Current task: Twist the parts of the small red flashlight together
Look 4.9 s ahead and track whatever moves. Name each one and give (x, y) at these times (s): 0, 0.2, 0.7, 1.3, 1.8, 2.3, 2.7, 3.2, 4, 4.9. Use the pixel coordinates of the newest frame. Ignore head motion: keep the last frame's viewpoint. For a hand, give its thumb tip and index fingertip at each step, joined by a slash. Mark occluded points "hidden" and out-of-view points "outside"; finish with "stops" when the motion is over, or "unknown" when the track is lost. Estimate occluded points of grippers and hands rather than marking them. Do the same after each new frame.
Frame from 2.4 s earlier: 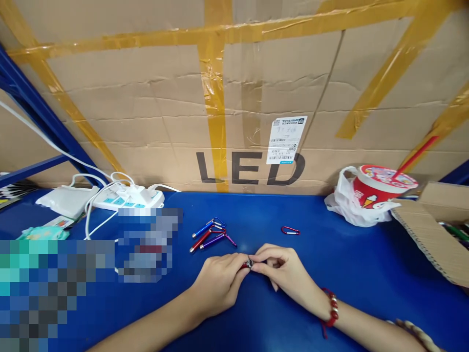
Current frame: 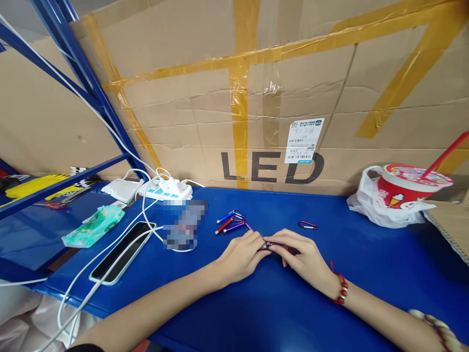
left hand: (269, 249)/(266, 252) (270, 248)/(265, 254) (268, 244)/(268, 245) (269, 248)/(270, 253) (268, 247)/(271, 252) (268, 248)/(274, 251) (266, 250)/(269, 256) (265, 248)/(271, 252) (263, 243)/(274, 242) (267, 244)/(272, 242)
right hand: (272, 246)/(262, 242) (271, 245)/(262, 243) (271, 242)/(270, 245) (270, 247)/(277, 250) (266, 244)/(272, 250) stops

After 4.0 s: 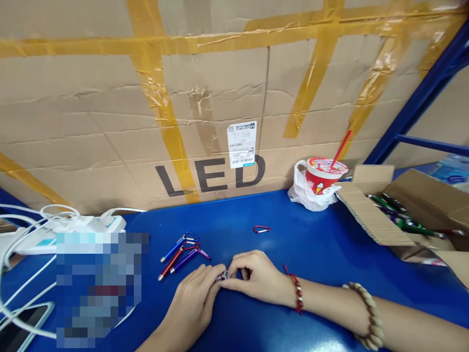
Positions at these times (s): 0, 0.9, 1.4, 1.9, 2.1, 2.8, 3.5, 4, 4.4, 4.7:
small red flashlight: (223, 276) (222, 278) (221, 279) (223, 283) (223, 282) (222, 281) (222, 274) (220, 284) stops
left hand: (217, 278)/(229, 270) (221, 281)/(228, 272) (220, 282)/(226, 276) (221, 287)/(226, 285) (221, 287)/(226, 284) (222, 282)/(226, 279) (220, 280)/(227, 272) (220, 283)/(225, 286) (220, 285)/(218, 296) (223, 288)/(225, 290)

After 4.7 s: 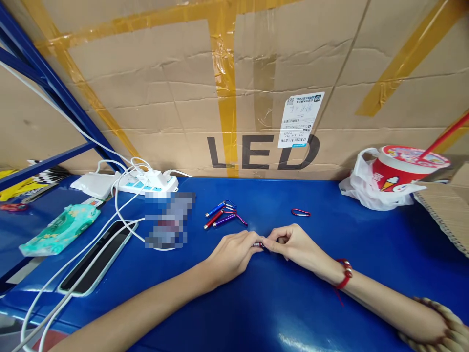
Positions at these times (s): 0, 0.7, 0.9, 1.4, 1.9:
left hand: (259, 246)/(261, 250) (255, 238)/(260, 238) (257, 242)/(262, 241) (259, 249)/(262, 249) (258, 253)/(263, 250)
right hand: (258, 242)/(265, 254) (260, 241)/(262, 238) (261, 241)/(261, 242) (257, 245)/(263, 249) (260, 246)/(264, 252)

